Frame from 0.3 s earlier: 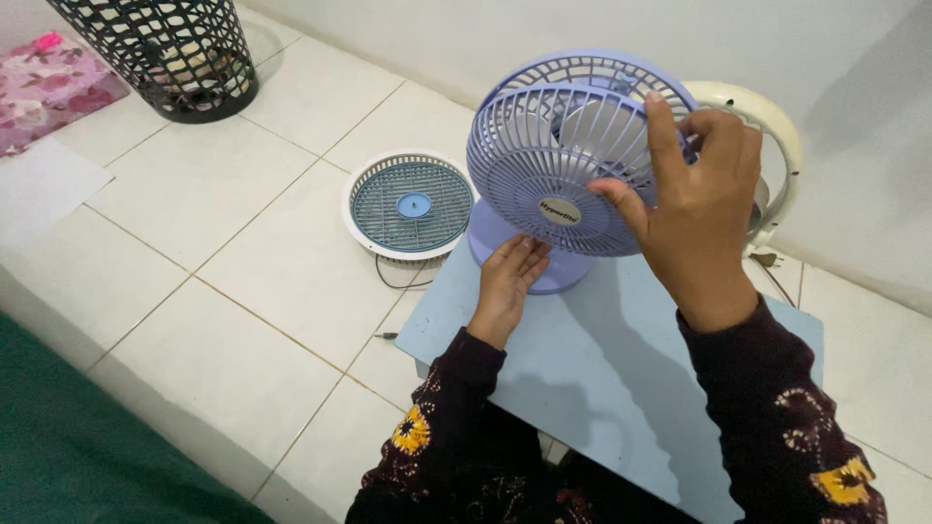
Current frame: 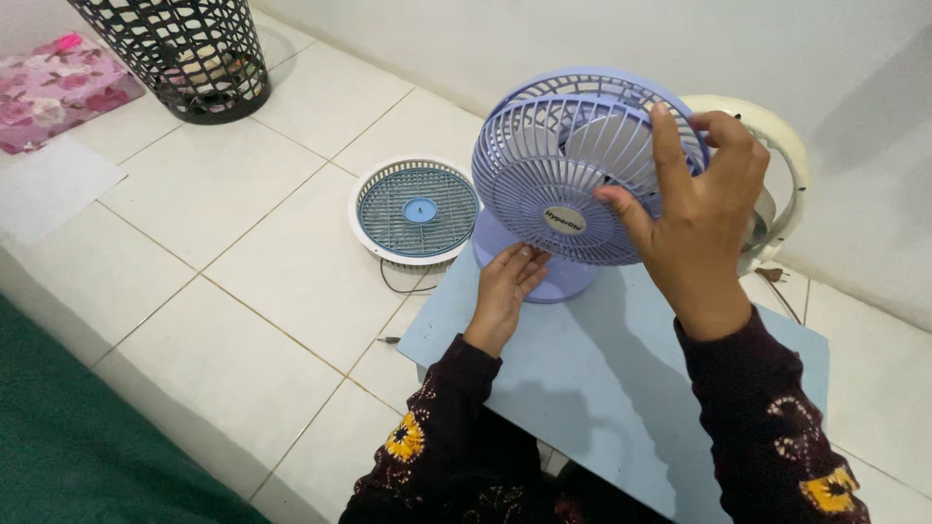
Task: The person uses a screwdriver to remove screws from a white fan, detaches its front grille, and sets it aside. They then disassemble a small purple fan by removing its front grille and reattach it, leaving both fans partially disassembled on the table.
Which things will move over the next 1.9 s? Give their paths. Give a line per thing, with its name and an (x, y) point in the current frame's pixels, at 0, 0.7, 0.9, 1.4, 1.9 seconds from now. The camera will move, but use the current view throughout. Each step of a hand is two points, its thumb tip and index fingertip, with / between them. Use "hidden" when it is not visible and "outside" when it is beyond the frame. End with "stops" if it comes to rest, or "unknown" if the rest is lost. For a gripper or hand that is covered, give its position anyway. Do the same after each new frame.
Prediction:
purple fan front grille: (574, 186) (585, 187) (594, 182) (595, 183) (589, 179)
left hand: (522, 251)/(530, 243) (475, 158)/(490, 143) (479, 161)/(487, 144) (487, 164)/(496, 144) (481, 158)/(485, 134)
right hand: (603, 196)/(662, 118) (613, 189)/(675, 116) (629, 186)/(688, 114) (634, 184)/(694, 119) (626, 180)/(687, 118)

